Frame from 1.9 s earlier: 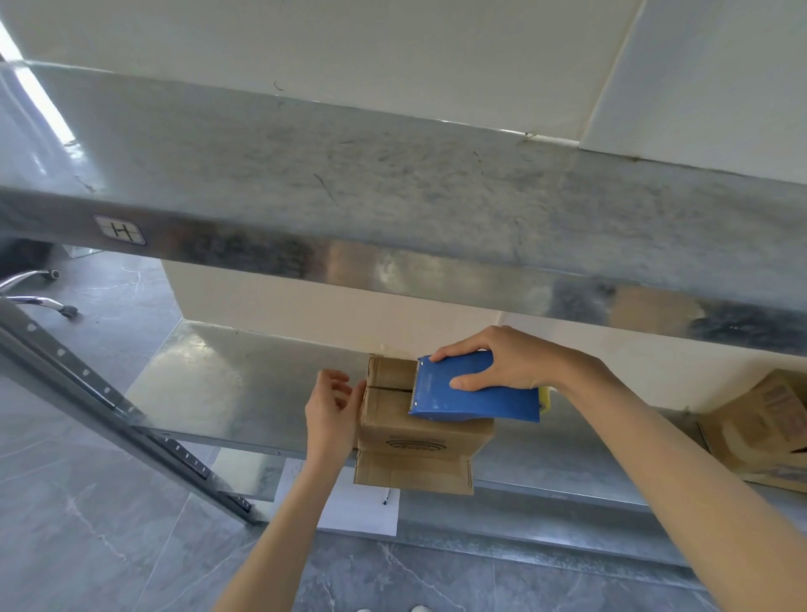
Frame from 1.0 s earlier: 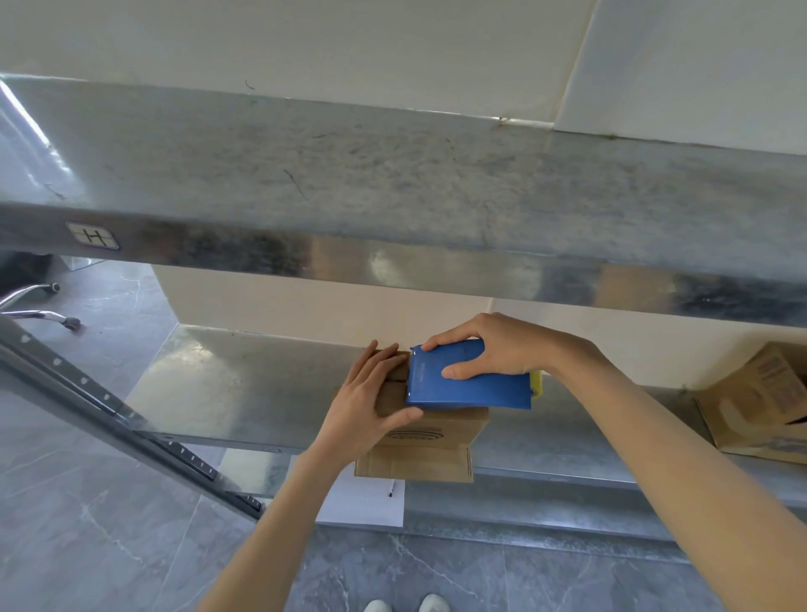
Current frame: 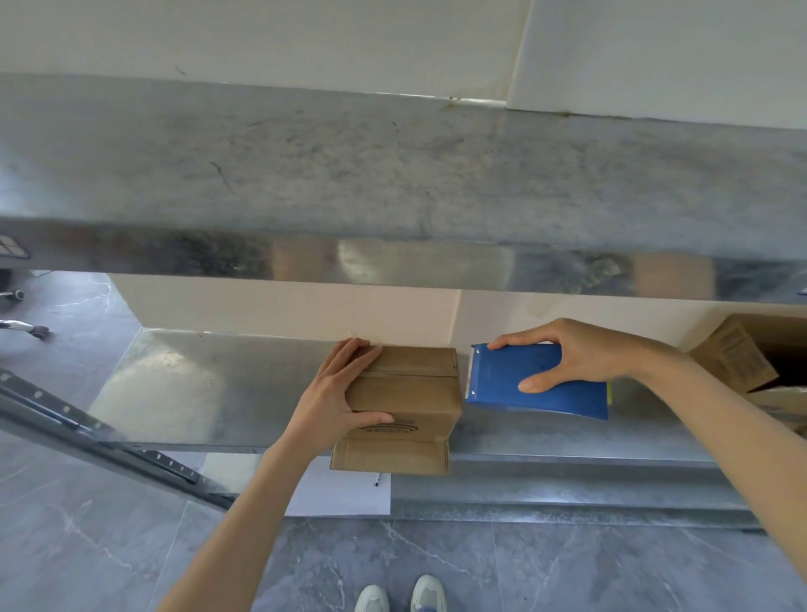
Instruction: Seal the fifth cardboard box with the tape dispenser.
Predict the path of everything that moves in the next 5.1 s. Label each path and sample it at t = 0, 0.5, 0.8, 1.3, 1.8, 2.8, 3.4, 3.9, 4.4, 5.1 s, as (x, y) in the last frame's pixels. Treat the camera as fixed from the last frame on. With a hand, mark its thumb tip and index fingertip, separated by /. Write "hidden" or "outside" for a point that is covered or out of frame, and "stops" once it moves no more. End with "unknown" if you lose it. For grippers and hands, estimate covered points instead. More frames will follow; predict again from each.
blue tape dispenser: (537, 380) (544, 385) (522, 384) (496, 382) (528, 387) (536, 389) stops
left hand: (394, 412)/(380, 343) (393, 416)/(380, 345) (394, 414)/(380, 345) (394, 413)/(378, 347) (395, 411)/(377, 345) (401, 415)/(375, 344) (400, 417)/(362, 332) (399, 414)/(367, 334) (401, 417)/(358, 332) (396, 384)/(344, 327)
right hand: (518, 387)/(491, 344) (519, 393)/(493, 351) (494, 393)/(469, 351) (480, 394)/(488, 333) (510, 398)/(530, 354) (426, 355)/(425, 329) (387, 395)/(376, 350) (383, 406)/(372, 355) (406, 367)/(406, 332) (417, 351)/(426, 326)

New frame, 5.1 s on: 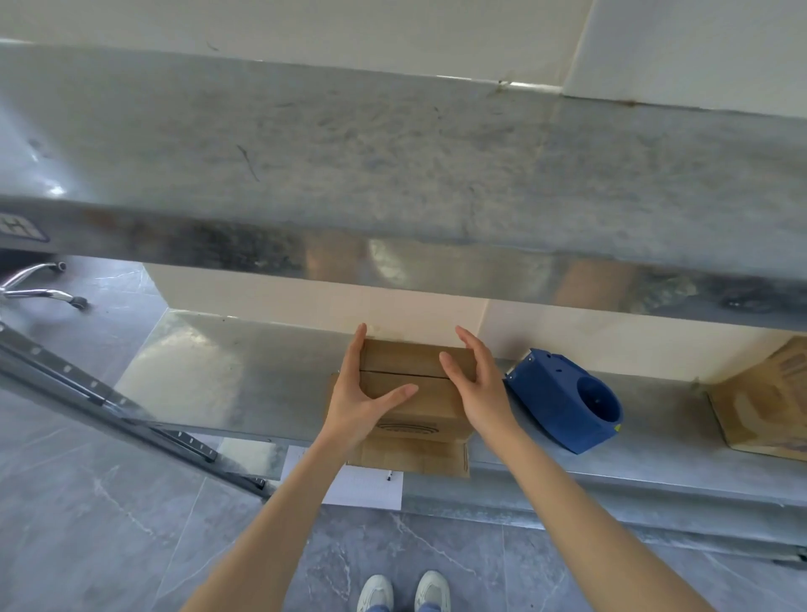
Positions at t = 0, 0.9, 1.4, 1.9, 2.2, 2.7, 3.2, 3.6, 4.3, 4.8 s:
small brown cardboard box: (412, 403) (411, 401) (413, 403) (406, 397) (372, 393) (371, 395) (382, 383) stops
blue tape dispenser: (564, 401) (564, 401) (564, 401) (564, 401) (564, 401) (564, 401) (560, 404) (565, 398) (549, 388) (524, 419)
left hand: (418, 387)/(366, 323) (419, 386)/(399, 334) (414, 375)/(391, 327) (380, 413)/(363, 337) (334, 389)/(334, 333) (331, 389)/(325, 335) (405, 416)/(370, 372) (424, 434)/(382, 383) (431, 422)/(419, 382) (425, 426)/(453, 374)
right hand: (441, 353)/(452, 327) (419, 375)/(416, 334) (442, 354)/(437, 330) (463, 364)/(463, 343) (422, 380)/(440, 369) (435, 365)/(433, 339) (557, 395)/(555, 361) (560, 419)/(549, 360) (540, 413)/(529, 347) (527, 450)/(505, 402)

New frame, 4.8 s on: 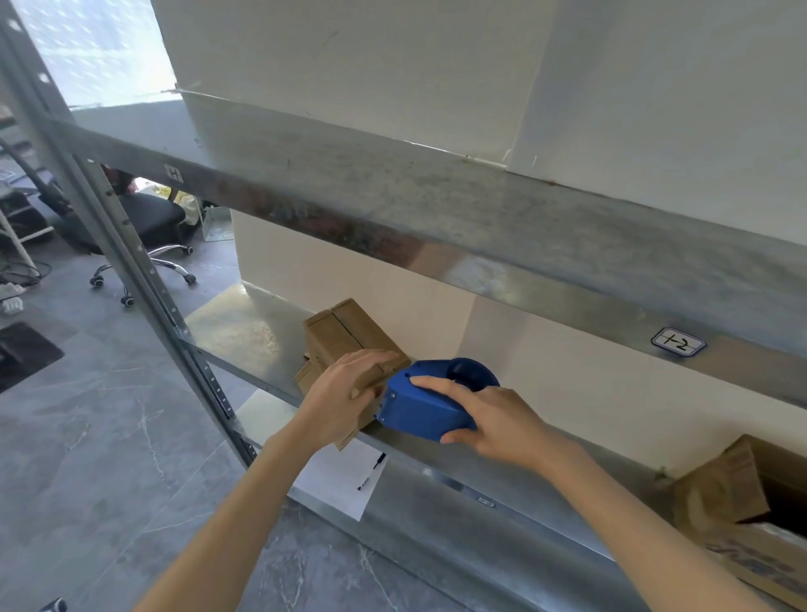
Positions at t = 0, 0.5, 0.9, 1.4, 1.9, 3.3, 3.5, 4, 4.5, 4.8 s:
blue tape dispenser: (435, 399) (413, 412) (435, 417) (431, 414) (431, 407) (431, 394) (424, 404) (430, 383) (453, 378) (442, 372)
left hand: (365, 387)/(398, 355) (349, 386)/(376, 370) (335, 386)/(351, 373) (342, 392)/(359, 375) (349, 387)/(358, 385) (381, 421)/(383, 374) (371, 418)/(381, 388) (356, 417)/(372, 380) stops
right hand: (438, 435)/(419, 374) (417, 436)/(398, 373) (436, 435)/(411, 387) (432, 434)/(409, 387) (434, 427)/(406, 384) (434, 414)/(401, 372) (428, 422)/(392, 383) (437, 402)/(399, 364) (454, 392)/(420, 355) (443, 391)/(412, 351)

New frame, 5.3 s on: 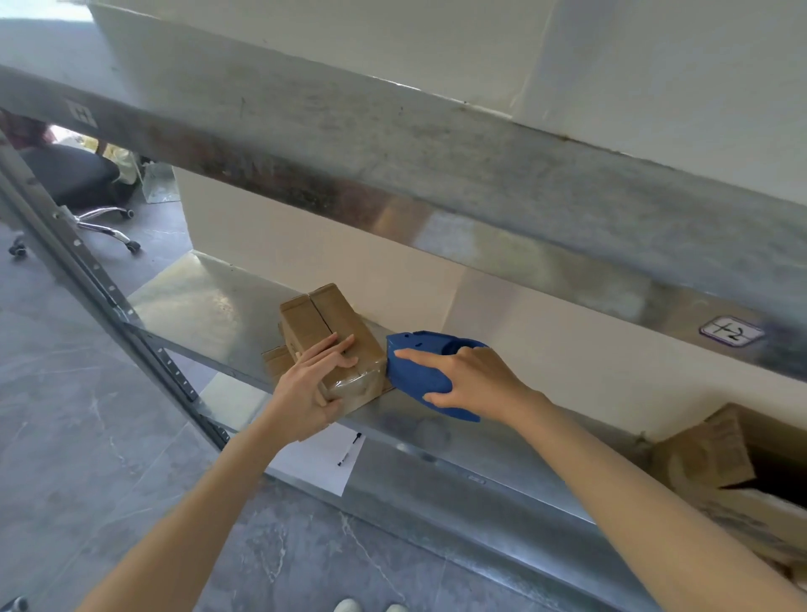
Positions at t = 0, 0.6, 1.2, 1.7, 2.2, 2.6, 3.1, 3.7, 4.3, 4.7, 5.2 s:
blue tape dispenser: (438, 372) (443, 372) (442, 362) (427, 373) (471, 385) (467, 387) (480, 382) stops
left hand: (342, 399)/(354, 362) (341, 401)/(354, 361) (343, 398)/(354, 359) (340, 396)/(351, 354) (340, 399)/(353, 357) (352, 401)/(355, 361) (349, 389)/(344, 349) (336, 393)/(333, 349) (328, 372)/(332, 354) (312, 380)/(332, 360) (302, 388)/(332, 357)
right hand: (427, 382)/(398, 339) (422, 380)/(398, 330) (425, 373)/(396, 328) (410, 384)/(409, 327) (457, 398)/(468, 352) (461, 393)/(470, 351) (368, 387)/(359, 335) (362, 385)/(340, 342) (350, 359)/(340, 348) (362, 369)/(340, 346) (377, 360)/(346, 345)

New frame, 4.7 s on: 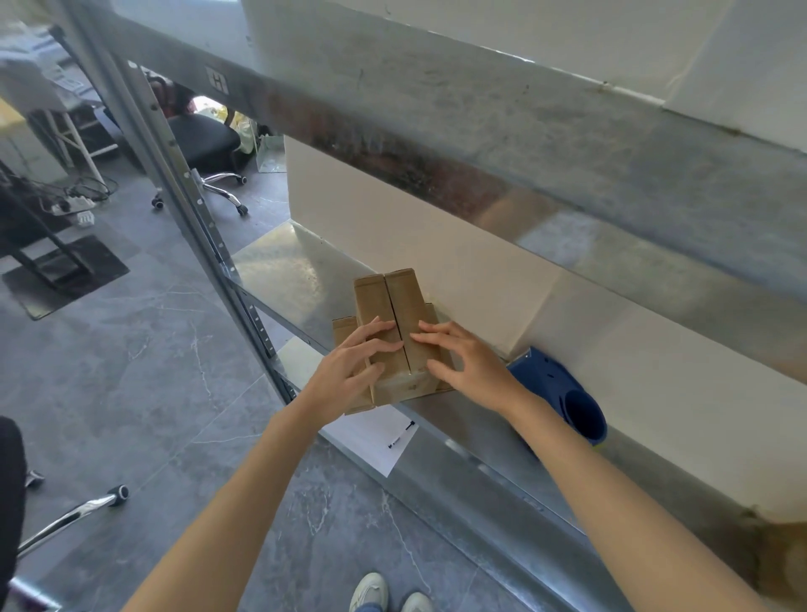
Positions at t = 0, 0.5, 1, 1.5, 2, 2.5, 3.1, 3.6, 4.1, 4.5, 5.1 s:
small brown cardboard box: (393, 338) (396, 337) (397, 335) (398, 334) (398, 335) (397, 335) (377, 344) (356, 330) (357, 342) (330, 334) (331, 322)
left hand: (380, 364)/(402, 348) (369, 369)/(403, 345) (381, 367)/(401, 346) (401, 379)/(402, 341) (407, 379)/(403, 340) (400, 396)/(401, 334) (360, 344)/(371, 278) (335, 330)/(335, 283) (305, 326)/(331, 270) (295, 355)/(321, 298) (330, 353)/(310, 304)
right hand: (430, 362)/(412, 334) (447, 356)/(418, 335) (445, 357)/(421, 336) (421, 388)/(416, 335) (410, 379)/(417, 338) (413, 378)/(417, 338) (430, 373)/(434, 329) (384, 349)/(428, 306) (409, 363)/(433, 317) (379, 339)/(397, 287) (367, 354)/(380, 286)

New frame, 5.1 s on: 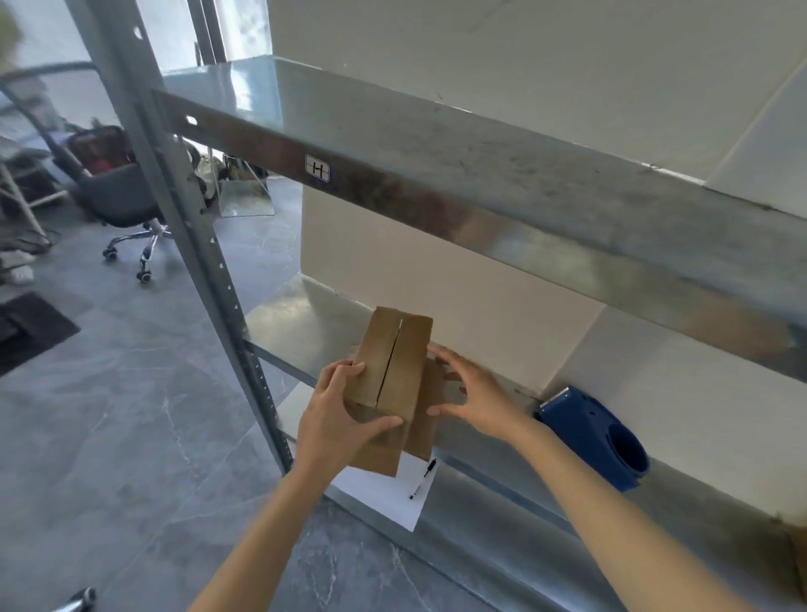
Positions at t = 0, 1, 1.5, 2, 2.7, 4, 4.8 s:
small brown cardboard box: (392, 385) (468, 407) stops
blue tape dispenser: (594, 437) (592, 442) (577, 434) (576, 432) (586, 417) (558, 463) (544, 450)
left hand: (404, 419)/(365, 367) (470, 452)/(450, 398) (463, 469)/(439, 419) (444, 465)/(426, 424) (531, 408)/(539, 368) (447, 452)/(448, 455) (446, 437)/(442, 408)
right hand: (425, 412)/(428, 342) (562, 429)/(561, 392) (574, 456)/(588, 400) (586, 457)/(582, 389) (611, 466)/(611, 403) (595, 501)/(572, 439) (567, 480)/(548, 420)

